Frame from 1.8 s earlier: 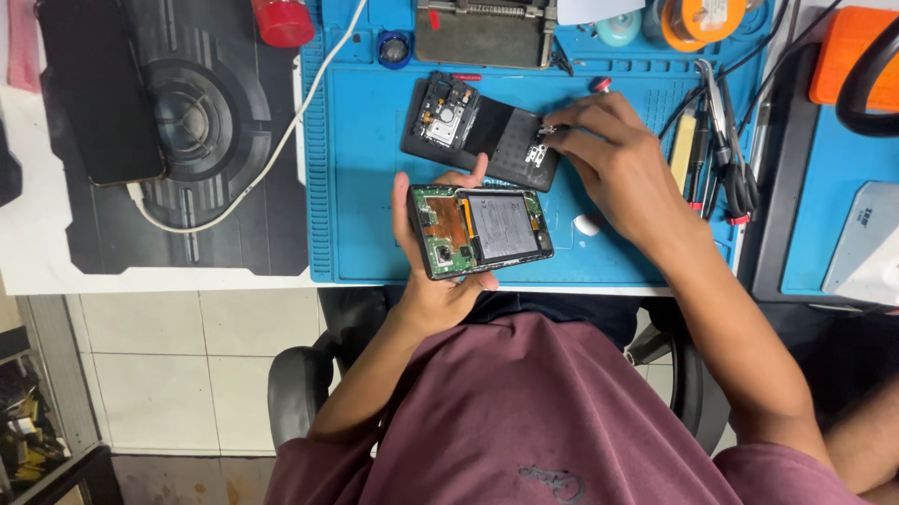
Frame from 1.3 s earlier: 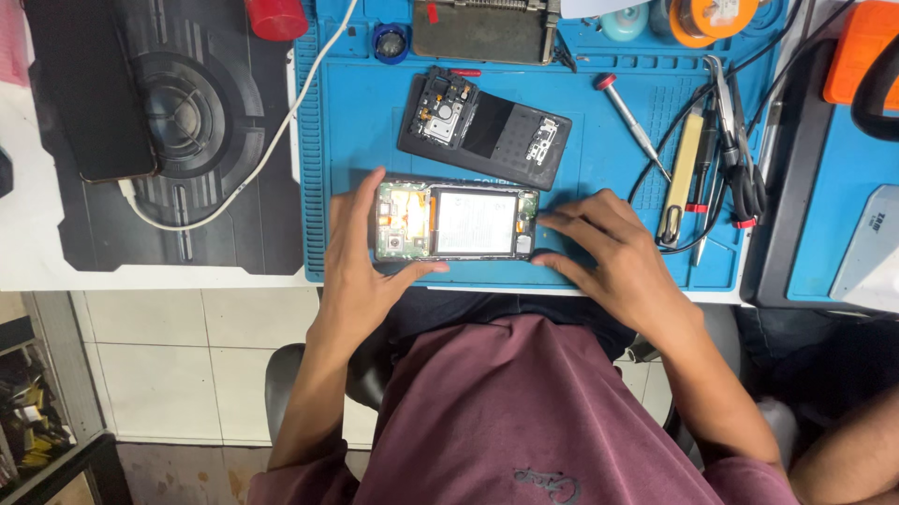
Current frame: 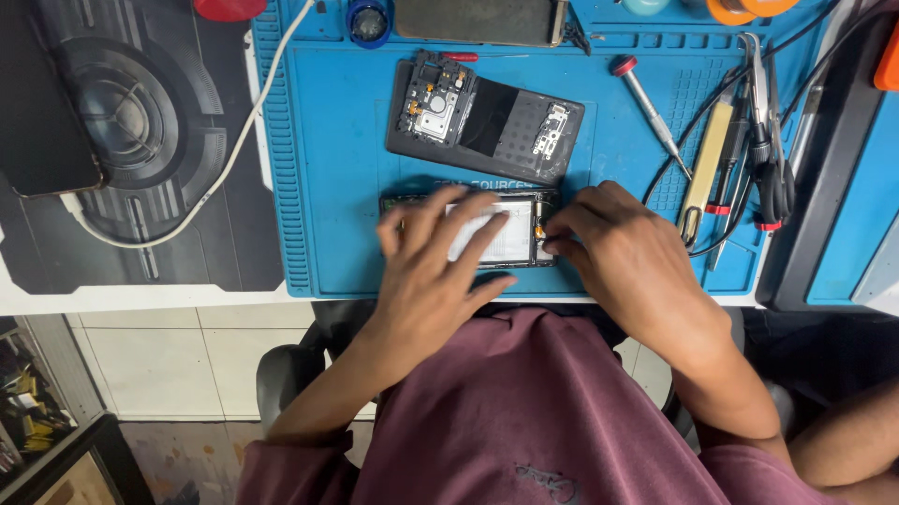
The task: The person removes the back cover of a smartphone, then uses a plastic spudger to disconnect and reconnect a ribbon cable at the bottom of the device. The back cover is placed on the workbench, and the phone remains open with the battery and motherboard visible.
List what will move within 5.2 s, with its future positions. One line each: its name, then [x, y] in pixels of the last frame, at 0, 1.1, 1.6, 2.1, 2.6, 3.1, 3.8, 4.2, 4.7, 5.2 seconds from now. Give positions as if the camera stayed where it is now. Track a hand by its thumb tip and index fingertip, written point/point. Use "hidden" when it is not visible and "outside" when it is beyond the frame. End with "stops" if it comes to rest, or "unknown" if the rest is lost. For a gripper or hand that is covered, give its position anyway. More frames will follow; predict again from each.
opened smartphone with exposed battery: [468, 229] [468, 233] [466, 233] [463, 232] [463, 230] [463, 230] [460, 231] [454, 231] [448, 230] [446, 233]
left hand: [513, 283]/[499, 215] [527, 279]/[536, 235] [528, 279]/[536, 240] [521, 277]/[521, 225] [519, 276]/[516, 223] [521, 279]/[516, 225] [539, 282]/[526, 235] [538, 278]/[532, 232] [510, 248]/[534, 239] [521, 246]/[535, 240]
right hand: [556, 251]/[559, 233] [565, 238]/[563, 229] [570, 243]/[560, 230] [555, 274]/[552, 228] [556, 254]/[551, 232] [557, 253]/[556, 231] [555, 246]/[546, 228] [553, 244]/[554, 230] [538, 271]/[552, 246] [527, 277]/[540, 263]

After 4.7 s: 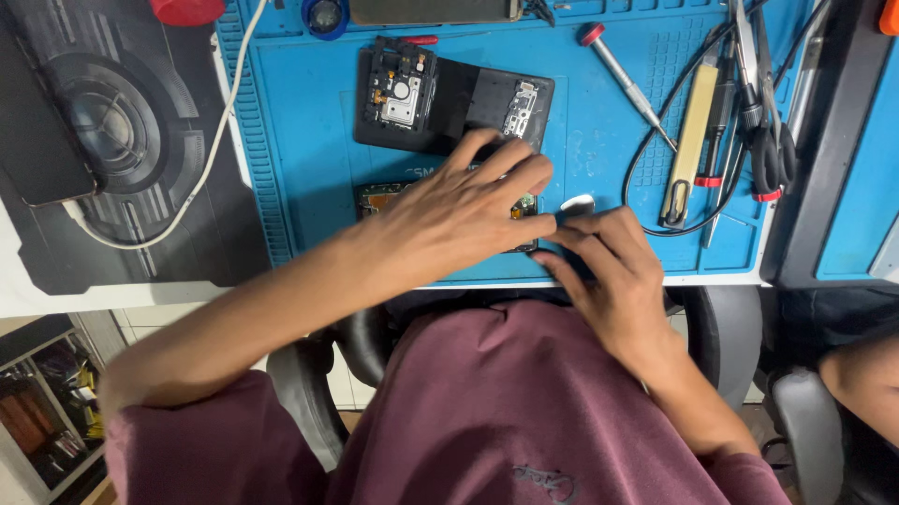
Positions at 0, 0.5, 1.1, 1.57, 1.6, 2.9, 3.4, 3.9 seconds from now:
left hand: [510, 234]/[535, 224] [521, 232]/[535, 225] [508, 245]/[517, 253] [496, 257]/[510, 256] [496, 258]/[510, 257] [485, 236]/[509, 231] [491, 207]/[518, 200] [511, 218]/[522, 212]
right hand: [541, 257]/[553, 230] [530, 263]/[542, 249] [521, 270]/[531, 258] [514, 267]/[524, 256] [514, 267]/[524, 255] [553, 241]/[564, 222] [545, 235]/[548, 213] [524, 254]/[536, 214]

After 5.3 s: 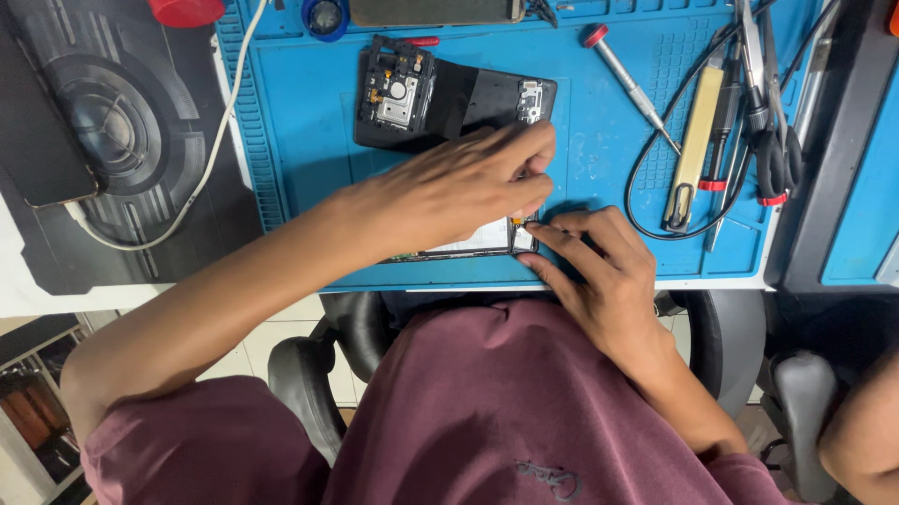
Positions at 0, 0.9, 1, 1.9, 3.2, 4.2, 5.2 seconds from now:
left hand: [517, 204]/[516, 195] [500, 229]/[517, 214] [512, 226]/[528, 201] [509, 191]/[502, 182] [517, 194]/[501, 178] [499, 200]/[520, 192] [524, 177]/[500, 176]

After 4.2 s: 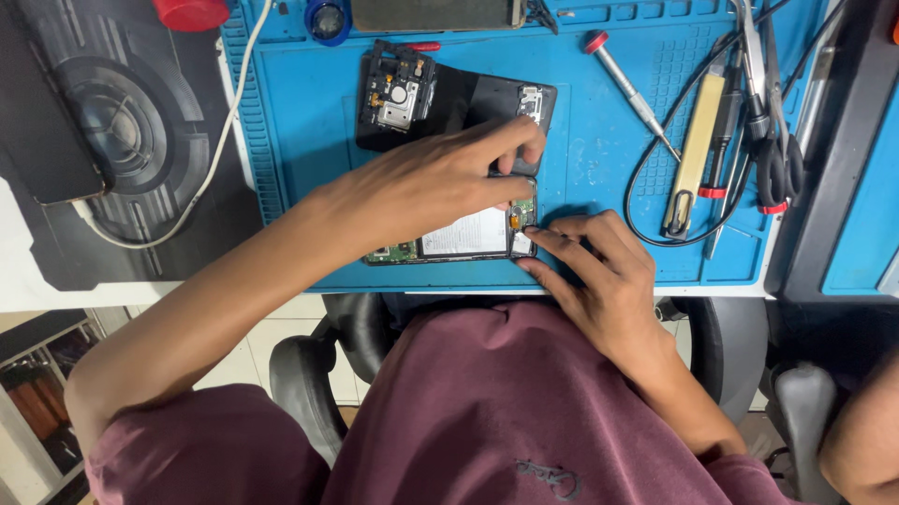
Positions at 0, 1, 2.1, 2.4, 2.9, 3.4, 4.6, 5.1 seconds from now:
left hand: [500, 203]/[522, 195] [527, 180]/[502, 178] [521, 186]/[506, 177] [519, 185]/[502, 181] [527, 185]/[513, 177] [515, 184]/[498, 179] [514, 196]/[494, 191] [530, 200]/[521, 185]

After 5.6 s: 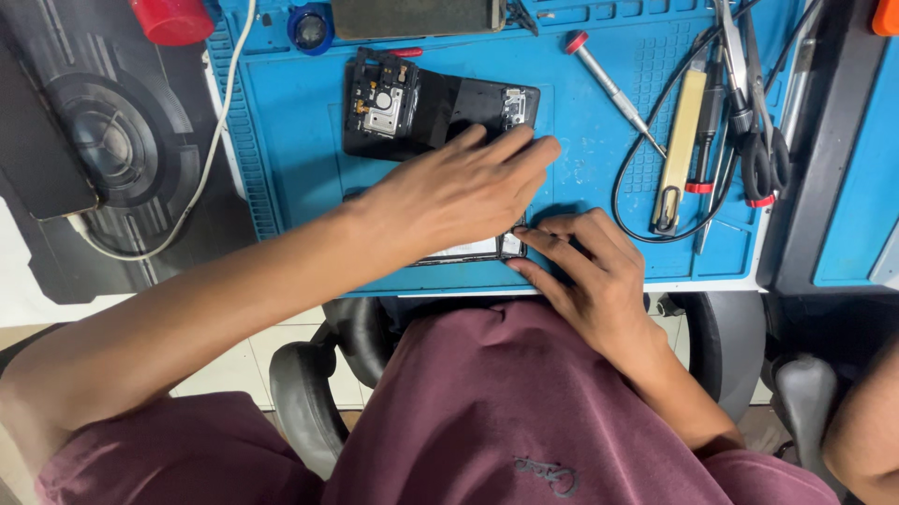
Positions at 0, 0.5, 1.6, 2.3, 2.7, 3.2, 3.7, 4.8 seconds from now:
opened smartphone with exposed battery: [438, 223] [442, 222] [445, 223] [446, 220] [445, 217] [448, 207] [455, 201] [456, 208]
red-capped precision screwdriver: [620, 97] [620, 97] [620, 97] [620, 97] [620, 97] [620, 97] [617, 89] [566, 188]
left hand: [505, 198]/[501, 179] [507, 205]/[518, 167] [513, 188]/[510, 174] [504, 226]/[515, 221] [489, 234]/[497, 227] [483, 227]/[493, 221] [481, 222]/[504, 213] [483, 223]/[511, 214]
right hand: [498, 258]/[510, 218] [507, 260]/[520, 223] [507, 256]/[516, 218] [504, 260]/[509, 245] [510, 266]/[515, 253] [690, 146]/[707, 123] [576, 73]/outside [540, 162]/[600, 88]

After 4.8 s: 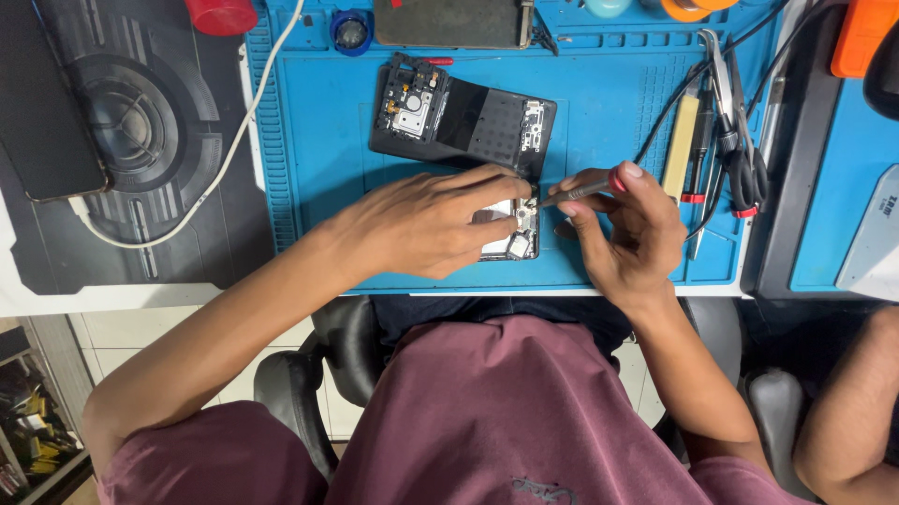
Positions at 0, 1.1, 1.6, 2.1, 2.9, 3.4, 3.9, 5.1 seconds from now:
red-capped precision screwdriver: [577, 192] [557, 218] [553, 222] [551, 220] [548, 230] [552, 218] [554, 213] [638, 149]
left hand: [477, 238]/[505, 229] [481, 239]/[496, 232] [476, 240]/[505, 232] [476, 241]/[499, 240] [477, 242]/[523, 235] [480, 242]/[520, 230] [492, 249]/[514, 240] [479, 161]/[470, 157]
right hand: [543, 175]/[613, 102] [539, 246]/[579, 219] [551, 246]/[579, 227] [558, 240]/[571, 222] [556, 232]/[559, 230] [563, 226]/[566, 193] [555, 205]/[571, 184] [650, 130]/[712, 95]

